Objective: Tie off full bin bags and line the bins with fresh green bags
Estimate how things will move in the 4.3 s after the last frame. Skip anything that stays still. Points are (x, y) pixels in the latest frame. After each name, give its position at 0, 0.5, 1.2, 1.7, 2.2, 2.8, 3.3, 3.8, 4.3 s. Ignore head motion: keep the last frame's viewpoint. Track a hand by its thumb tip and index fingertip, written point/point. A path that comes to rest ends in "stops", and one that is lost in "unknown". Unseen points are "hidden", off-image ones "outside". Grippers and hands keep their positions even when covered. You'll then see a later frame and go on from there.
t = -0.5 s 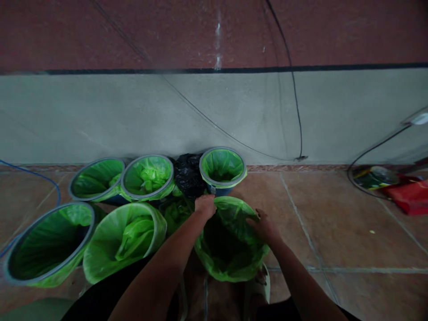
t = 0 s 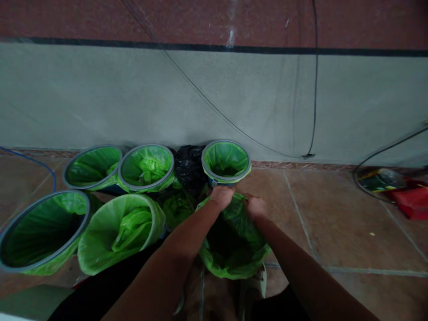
green bin bag: (233, 237) (232, 236) (228, 239) (229, 240) (229, 240) (228, 236) (222, 240) (227, 240) (225, 230)
dark round bin: (233, 239) (231, 238) (228, 237) (228, 238) (228, 239) (228, 238) (222, 241) (227, 242) (225, 232)
left hand: (231, 195)/(231, 196) (217, 196)/(214, 179) (214, 195)/(214, 198) (206, 204)/(205, 205) (208, 210)/(201, 201) (206, 201)/(201, 191) (211, 197)/(214, 198) (205, 204)/(203, 206) (201, 217)/(191, 203)

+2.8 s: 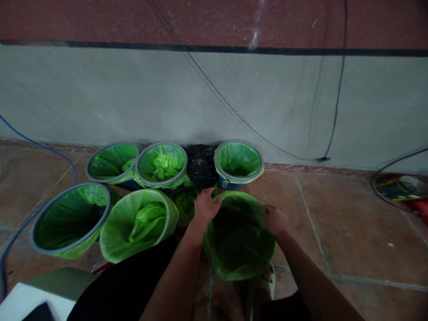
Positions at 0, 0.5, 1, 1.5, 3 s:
left hand: (219, 199)/(214, 189) (224, 196)/(226, 197) (217, 203)/(215, 204) (213, 215)/(203, 201) (226, 197)/(223, 189)
right hand: (261, 211)/(260, 213) (241, 195)/(236, 194) (241, 197)/(241, 200) unknown

